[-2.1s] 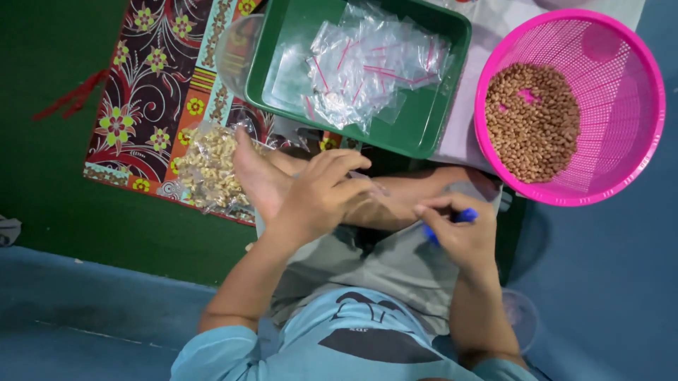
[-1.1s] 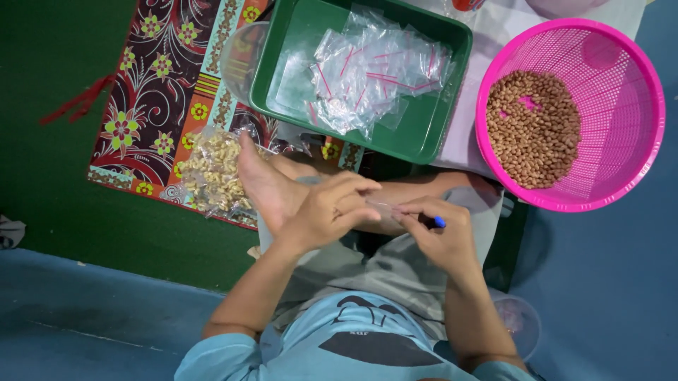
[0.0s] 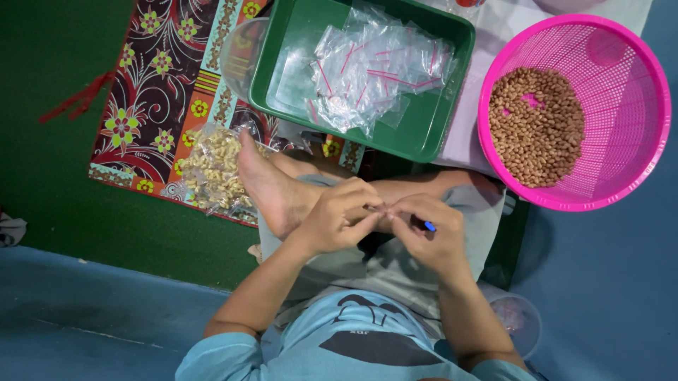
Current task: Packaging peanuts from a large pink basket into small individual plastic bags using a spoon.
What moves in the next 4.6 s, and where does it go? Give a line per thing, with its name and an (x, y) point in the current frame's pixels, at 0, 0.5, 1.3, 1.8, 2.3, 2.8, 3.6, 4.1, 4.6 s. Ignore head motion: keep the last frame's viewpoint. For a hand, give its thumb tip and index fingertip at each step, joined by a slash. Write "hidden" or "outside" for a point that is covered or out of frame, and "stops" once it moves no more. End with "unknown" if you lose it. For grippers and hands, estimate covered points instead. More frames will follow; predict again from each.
blue plastic spoon: (428, 226) (454, 220) (442, 173) (469, 240) (471, 237) (470, 237) (421, 221) stops
small clear zip bag: (383, 211) (459, 188) hidden hidden hidden hidden hidden hidden hidden
small clear zip bag: hidden hidden hidden hidden (335, 50) (318, 55) (380, 190) (373, 198) (379, 218)
left hand: (384, 211)/(385, 210) (383, 210)/(383, 186) (363, 198)/(362, 194) (344, 84)/(341, 55) (332, 74)/(338, 66) (305, 75)/(302, 69) (379, 211)/(375, 205) (380, 211)/(376, 209) (376, 223)/(365, 222)
right hand: (390, 213)/(393, 213) (470, 192)/(480, 194) (407, 172)/(411, 153) (396, 202)/(413, 227) (399, 197)/(417, 226) (397, 198)/(416, 228) (377, 218)/(389, 200) (387, 206)/(392, 203) (388, 214)/(395, 217)

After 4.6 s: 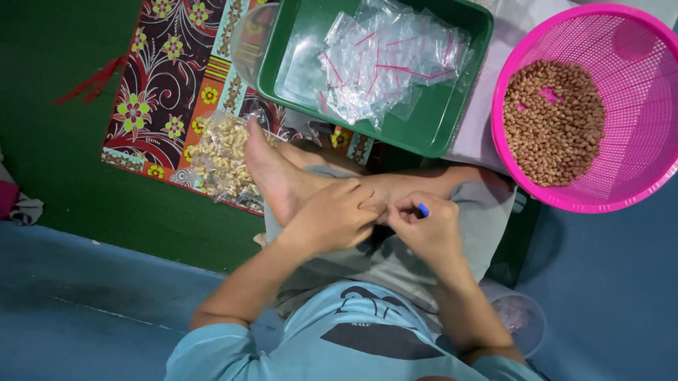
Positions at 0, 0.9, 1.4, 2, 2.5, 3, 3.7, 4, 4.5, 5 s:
blue plastic spoon: (422, 211) (528, 209) (571, 141) (560, 145) (491, 134) (449, 140) (458, 212) (455, 217) (463, 208) outside
small clear zip bag: (381, 211) (355, 184) (363, 174) (366, 169) (379, 116) (382, 112) (412, 196) (411, 197) (409, 199) hidden
left hand: (378, 216)/(367, 215) (350, 191)/(352, 180) (346, 187)/(352, 175) (350, 181)/(357, 169) (382, 113)/(378, 101) (383, 111)/(380, 97) (403, 194)/(409, 192) (400, 192)/(407, 189) (398, 197)/(404, 193) (387, 214)/(390, 202)
right hand: (391, 208)/(398, 210) (645, 236)/(574, 212) (575, 160)/(582, 146) (592, 171)/(585, 156) (546, 185)/(535, 161) (464, 205)/(467, 184) (414, 200)/(415, 192) (412, 200)/(415, 193) (421, 198)/(423, 205) outside

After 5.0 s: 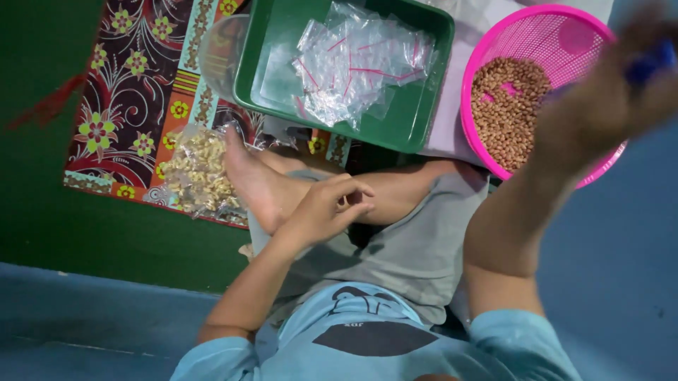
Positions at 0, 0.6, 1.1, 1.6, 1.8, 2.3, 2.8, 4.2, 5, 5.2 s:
blue plastic spoon: (625, 74) (420, 209) (432, 238) (436, 238) (407, 207) (414, 217) (414, 207) (391, 203) (553, 165) (537, 147)
small clear zip bag: hidden hidden hidden (309, 76) (324, 115) (380, 203) (370, 201) (366, 199) (355, 164) (356, 164)
left hand: (369, 207)/(370, 196) (327, 145)/(322, 139) (310, 80)/(305, 78) (303, 72)/(306, 65) (323, 103)/(322, 104) (362, 207)/(368, 190) (361, 202)/(363, 194) (362, 209)/(358, 191) (334, 184)/(338, 175) (334, 184)/(339, 175)
right hand: (632, 33)/(661, 20) (396, 212)/(397, 207) (379, 216)/(388, 217) (382, 218)/(388, 215) (384, 216)/(384, 210) (389, 187)/(406, 166) (374, 207)/(381, 196) (368, 203)/(374, 196) (615, 209)/(588, 184) (546, 164)/(549, 152)

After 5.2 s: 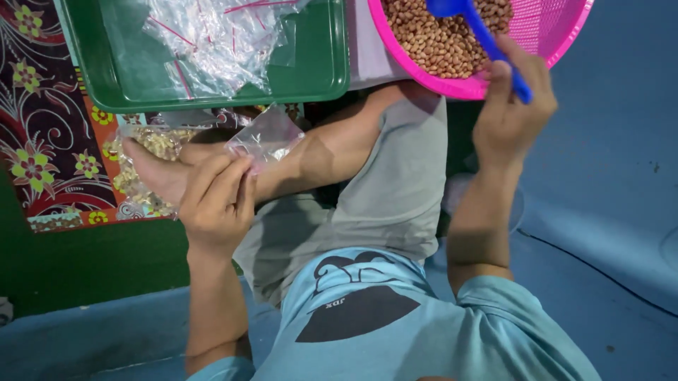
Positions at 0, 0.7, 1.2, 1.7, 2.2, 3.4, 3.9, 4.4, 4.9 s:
blue plastic spoon: (483, 38) (464, 41) (474, 40) (375, 70) (330, 100) (378, 178) (510, 140) (458, 160) (435, 168)
small clear zip bag: (266, 138) (267, 140) (266, 137) (243, 82) (234, 73) (310, 189) outside hidden hidden
left hand: (250, 171)/(247, 161) (252, 171)/(250, 159) (251, 165)/(245, 154) (247, 97)/(232, 82) (239, 88)/(216, 72) (300, 189)/(302, 187) (299, 192)/(295, 175) (306, 197)/(303, 180) (271, 110)/(260, 97)
right hand: (498, 60)/(502, 39) (494, 59)/(489, 47) (525, 61)/(511, 45) (458, 116)/(443, 87) (383, 169)/(379, 145) (314, 190)/(318, 189) (652, 128)/(655, 110) unknown

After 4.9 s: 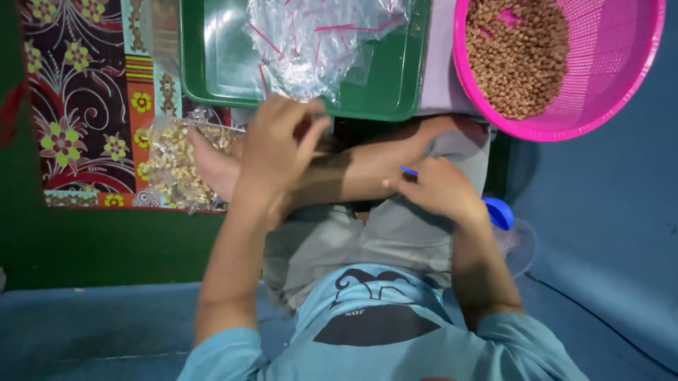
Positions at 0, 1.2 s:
blue plastic spoon: (466, 199) (426, 196)
left hand: (328, 124)/(321, 110) (362, 187)/(353, 183)
right hand: (392, 183)/(406, 184) (377, 212)/(381, 198)

